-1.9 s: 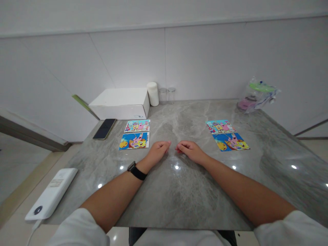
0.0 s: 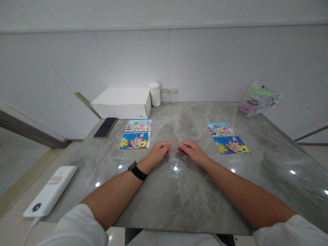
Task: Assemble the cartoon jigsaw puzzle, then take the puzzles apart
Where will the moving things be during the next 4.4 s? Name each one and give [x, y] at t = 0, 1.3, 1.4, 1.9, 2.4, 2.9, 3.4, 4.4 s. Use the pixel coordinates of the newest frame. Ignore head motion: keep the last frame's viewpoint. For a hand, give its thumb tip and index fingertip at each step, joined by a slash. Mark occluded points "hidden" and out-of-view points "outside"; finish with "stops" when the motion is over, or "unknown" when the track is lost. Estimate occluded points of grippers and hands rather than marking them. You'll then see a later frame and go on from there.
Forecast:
blue cartoon jigsaw puzzle: [232, 145] [223, 145] [222, 145] [183, 152] [184, 153] [183, 154] [182, 153] [178, 152]
left hand: [172, 143]/[168, 154] [175, 147]/[174, 148] [175, 147]/[174, 148] [171, 145]/[171, 143] [179, 157]/[175, 143] [176, 153]/[173, 146] [174, 144]/[174, 144] [179, 143]/[178, 143]

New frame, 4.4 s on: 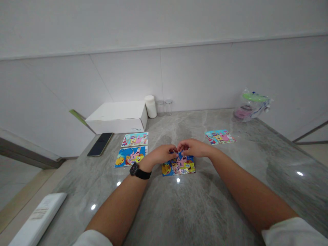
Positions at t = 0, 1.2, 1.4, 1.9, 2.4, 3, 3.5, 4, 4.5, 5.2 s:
blue cartoon jigsaw puzzle: [178, 165] [176, 162] [176, 162] [176, 161] [175, 161] [175, 160] [175, 160] [177, 160] [184, 158] [180, 159]
left hand: [178, 156]/[178, 155] [177, 150]/[177, 151] [177, 149]/[176, 149] [172, 144]/[172, 145] [168, 144]/[170, 144] [175, 145]/[173, 143] [172, 144]/[171, 143] [181, 155]/[180, 152] [185, 161]/[185, 155] [180, 151]/[181, 152]
right hand: [183, 155]/[178, 153] [183, 147]/[177, 144] [181, 150]/[176, 146] [178, 151]/[178, 151] [181, 149]/[177, 147] [176, 149]/[175, 149] [177, 147]/[176, 147] [188, 154]/[188, 152] [189, 156]/[187, 155] [190, 155]/[188, 152]

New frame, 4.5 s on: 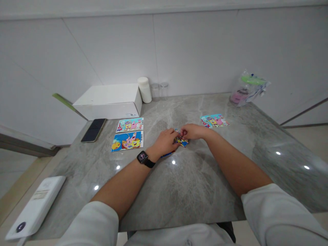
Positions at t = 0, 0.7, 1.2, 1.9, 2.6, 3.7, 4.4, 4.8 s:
blue cartoon jigsaw puzzle: [179, 141] [175, 142] [176, 141] [174, 142] [173, 144] [171, 141] [166, 146] [166, 147]
left hand: [180, 144]/[180, 138] [175, 135]/[177, 136] [177, 138]/[177, 137] [172, 134]/[175, 133] [177, 137]/[176, 136] [164, 127]/[162, 128] [159, 136]/[159, 137] [161, 143]/[162, 140]
right hand: [184, 139]/[182, 139] [185, 139]/[183, 136] [187, 138]/[185, 136] [185, 143]/[184, 140] [184, 135]/[182, 135] [180, 130]/[178, 129] [166, 141]/[165, 138] [166, 143]/[166, 139]

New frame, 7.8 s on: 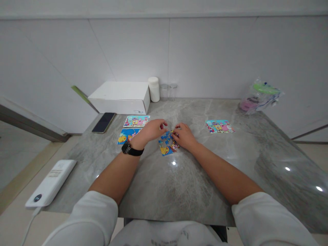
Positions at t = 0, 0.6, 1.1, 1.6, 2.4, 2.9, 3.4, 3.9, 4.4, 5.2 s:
blue cartoon jigsaw puzzle: [169, 143] [170, 143] [173, 137] [173, 137] [173, 137] [173, 138] [171, 139] [170, 140] [172, 137] [172, 137]
left hand: [166, 130]/[167, 127] [164, 156]/[164, 152] [162, 147]/[162, 147] [159, 141]/[161, 142] [162, 143]/[163, 144] [160, 143]/[162, 145] [164, 147]/[165, 143] [163, 143]/[165, 144] [167, 152]/[168, 146] [169, 149]/[169, 146]
right hand: [172, 135]/[172, 135] [173, 136]/[169, 136] [169, 152]/[168, 150] [166, 151]/[166, 143] [169, 147]/[169, 149] [168, 150]/[169, 152] [172, 145]/[171, 146] [173, 142]/[171, 141] [169, 151]/[166, 149] [172, 143]/[168, 142]

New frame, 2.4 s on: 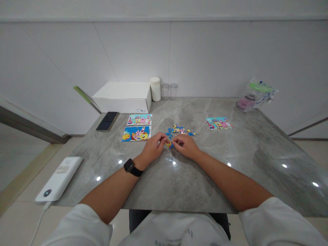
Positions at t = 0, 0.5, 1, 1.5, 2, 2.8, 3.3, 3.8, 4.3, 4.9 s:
left hand: [166, 138]/[167, 140] [164, 139]/[166, 140] [167, 143]/[168, 139] [166, 140]/[168, 140] [170, 148]/[171, 142] [172, 145]/[173, 142] [170, 149]/[169, 145] [170, 145]/[170, 145] [166, 143]/[168, 138] [171, 147]/[173, 141]
right hand: [172, 142]/[172, 145] [172, 145]/[173, 148] [175, 140]/[174, 142] [176, 138]/[174, 137] [172, 147]/[170, 145] [175, 138]/[172, 138] [173, 145]/[170, 143] [171, 143]/[171, 143] [176, 142]/[173, 138] [179, 138]/[177, 138]

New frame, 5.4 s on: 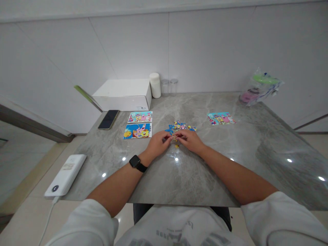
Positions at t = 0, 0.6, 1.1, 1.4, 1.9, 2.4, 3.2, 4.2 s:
left hand: [172, 138]/[171, 140] [172, 140]/[172, 140] [172, 143]/[173, 134] [169, 140]/[170, 134] [174, 146]/[177, 138] [177, 150]/[179, 140] stops
right hand: [176, 138]/[173, 137] [183, 131]/[181, 131] [187, 132]/[181, 130] [186, 132]/[183, 129] [184, 133]/[181, 132] [180, 138]/[178, 136] [185, 134]/[183, 132] [189, 131]/[185, 132]

